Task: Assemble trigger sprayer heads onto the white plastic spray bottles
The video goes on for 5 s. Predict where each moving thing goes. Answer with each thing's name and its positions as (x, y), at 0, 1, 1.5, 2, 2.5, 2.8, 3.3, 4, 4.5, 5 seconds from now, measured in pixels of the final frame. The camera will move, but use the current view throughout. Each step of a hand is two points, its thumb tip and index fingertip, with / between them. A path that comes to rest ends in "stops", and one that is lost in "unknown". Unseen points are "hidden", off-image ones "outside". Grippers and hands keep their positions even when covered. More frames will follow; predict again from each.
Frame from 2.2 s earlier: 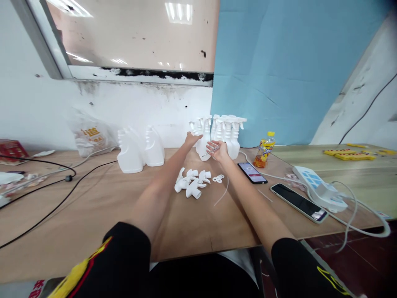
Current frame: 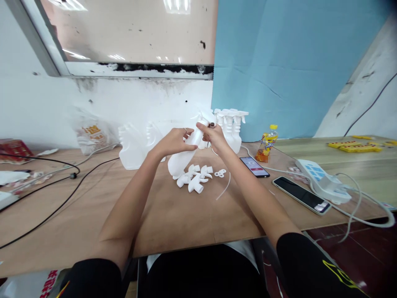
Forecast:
white plastic bottle: (182, 158) (157, 156) (156, 154) (158, 146) hidden hidden hidden hidden hidden hidden
white trigger sprayer head: (203, 120) (232, 99) (236, 146) (230, 147) (236, 140) (231, 141) (196, 169) (185, 171) (185, 173) (192, 181)
thin metal screwdriver: (210, 132) (235, 123) (244, 160) (243, 154) (243, 149) (238, 151) (213, 167) (216, 165) (212, 178) (215, 172)
thin translucent dip tube: hidden (227, 153) (241, 173) (243, 177) (249, 174) hidden hidden hidden hidden hidden
left hand: (200, 147)/(203, 138) (167, 147)/(154, 130) (164, 144)/(146, 129) (192, 155)/(185, 144) (199, 186)/(198, 169) (200, 181)/(199, 165) (204, 181)/(199, 162) (199, 175)/(191, 166) (201, 179)/(192, 168) (206, 192)/(201, 176)
right hand: (200, 125)/(206, 125) (237, 104)/(234, 110) (239, 145)/(246, 148) (236, 149)/(239, 152) (241, 142)/(240, 144) (235, 143)/(236, 150) (208, 165)/(215, 174) (214, 165)/(209, 167) (208, 177)/(206, 181) (211, 170)/(213, 177)

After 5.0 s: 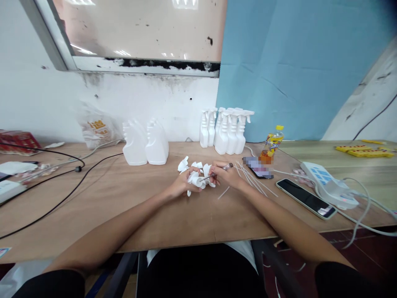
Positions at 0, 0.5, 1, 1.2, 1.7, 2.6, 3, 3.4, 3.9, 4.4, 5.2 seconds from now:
white trigger sprayer head: (195, 179) (189, 173) (188, 170) (187, 168) (186, 176) (186, 178) (190, 186) (190, 188) (185, 187) hidden hidden
white plastic bottle: (204, 136) (204, 136) (204, 136) (204, 136) (204, 136) (204, 136) (204, 136) (204, 136) (207, 139) (201, 146) (189, 159)
thin metal screwdriver: (218, 171) (213, 176) (218, 172) (217, 172) (212, 181) (229, 162) (234, 155) (215, 127) (214, 117) (219, 123) (217, 120)
left hand: (208, 190)/(204, 175) (201, 178)/(197, 168) (203, 177)/(196, 164) (203, 174)/(195, 164) (195, 166)/(197, 176) (197, 177)/(198, 176) (200, 181)/(203, 179) (199, 179)/(202, 179) (193, 161)/(193, 154) unknown
right hand: (214, 168)/(216, 176) (209, 178)/(202, 176) (212, 171)/(203, 171) (212, 172)/(203, 171) (210, 183)/(199, 171) (227, 160)/(221, 163) (231, 153)/(225, 155) (218, 125)/(217, 124) (220, 108)/(214, 107) (218, 110)/(212, 120) (207, 120)/(210, 125)

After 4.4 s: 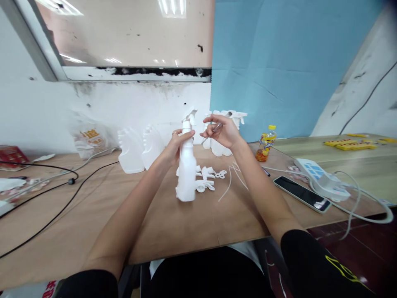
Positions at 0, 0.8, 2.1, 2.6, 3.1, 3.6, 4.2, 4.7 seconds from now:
white plastic bottle: (200, 149) (188, 164) (126, 164) (127, 164) stops
white trigger sprayer head: (199, 113) (206, 115) (246, 109) (236, 146) (229, 149) (204, 155) (184, 174) (184, 170)
thin metal screwdriver: (215, 127) (213, 124) (251, 118) (243, 137) (237, 151) (217, 158) (219, 172) (216, 177)
thin translucent dip tube: hidden hidden (237, 155) (248, 182) (248, 178) hidden hidden hidden
right hand: (214, 114)/(209, 124) (204, 124)/(207, 129) (244, 109)/(246, 118) (236, 146)/(242, 150) (236, 152)/(237, 154) (213, 157)/(213, 162) (213, 172)/(208, 172) (210, 173)/(209, 178)

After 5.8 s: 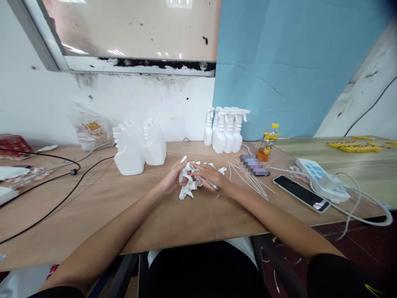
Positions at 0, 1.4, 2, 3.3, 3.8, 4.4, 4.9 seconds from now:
white trigger sprayer head: (185, 171) (179, 167) hidden hidden hidden hidden hidden
white plastic bottle: (208, 135) (207, 135) (185, 162) (174, 157) (174, 155) (168, 153) (156, 157)
white trigger sprayer head: (210, 112) (209, 114) (177, 107) (194, 110) (191, 110) (198, 102) (236, 108)
thin metal screwdriver: (207, 180) (209, 121) (194, 138) (202, 125) (204, 126) (203, 129) (248, 129)
thin translucent dip tube: hidden hidden hidden hidden hidden (187, 121) (232, 145)
left hand: (194, 160)/(194, 169) (187, 165)/(186, 165) (193, 126)/(188, 117) (192, 145)/(191, 128) (193, 144)/(192, 126) (186, 144)/(186, 127) (168, 144)/(151, 127)
right hand: (205, 179)/(195, 177) (214, 114)/(216, 115) (197, 113)/(189, 110) (191, 118)/(197, 124) (191, 120)/(192, 123) (200, 110)/(199, 115) (242, 115)/(248, 122)

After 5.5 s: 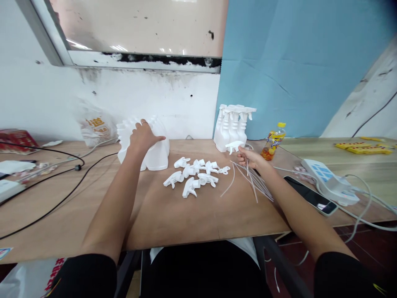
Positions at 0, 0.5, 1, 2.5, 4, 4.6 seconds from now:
white trigger sprayer head: (234, 147) (234, 141) (195, 161) (187, 165) (190, 168) (187, 161)
thin metal screwdriver: (247, 161) (239, 146) (222, 168) stops
thin translucent dip tube: (253, 184) (253, 175) hidden hidden hidden hidden
left hand: (172, 140)/(151, 121) (203, 153)/(201, 147) (199, 162)/(201, 165) (197, 160)/(194, 168) (198, 160)/(198, 173) (197, 161)/(193, 161)
right hand: (241, 147)/(244, 152) (237, 141)/(238, 146) (225, 151)/(218, 166) (217, 162)/(217, 171) (218, 160)/(215, 172) (218, 167)/(209, 165)

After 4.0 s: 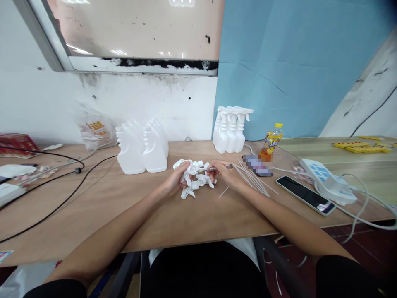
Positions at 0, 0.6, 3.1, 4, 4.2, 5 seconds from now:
white trigger sprayer head: (189, 169) (186, 163) (181, 175) hidden hidden hidden
white spray bottle with trigger head: (216, 136) (216, 136) (216, 136) (218, 141) (193, 152) (189, 148)
thin metal screwdriver: (218, 168) (219, 170) (310, 99) (230, 120) (214, 126) (215, 115)
left hand: (196, 162)/(196, 174) (195, 162)/(192, 163) (190, 161)/(192, 164) (204, 136)/(200, 131) (205, 130)/(196, 123) (203, 132)/(200, 124)
right hand: (216, 161)/(213, 173) (216, 168)/(207, 166) (293, 90)/(287, 80) (231, 109)/(223, 110) (210, 111)/(205, 115) (208, 115)/(208, 114)

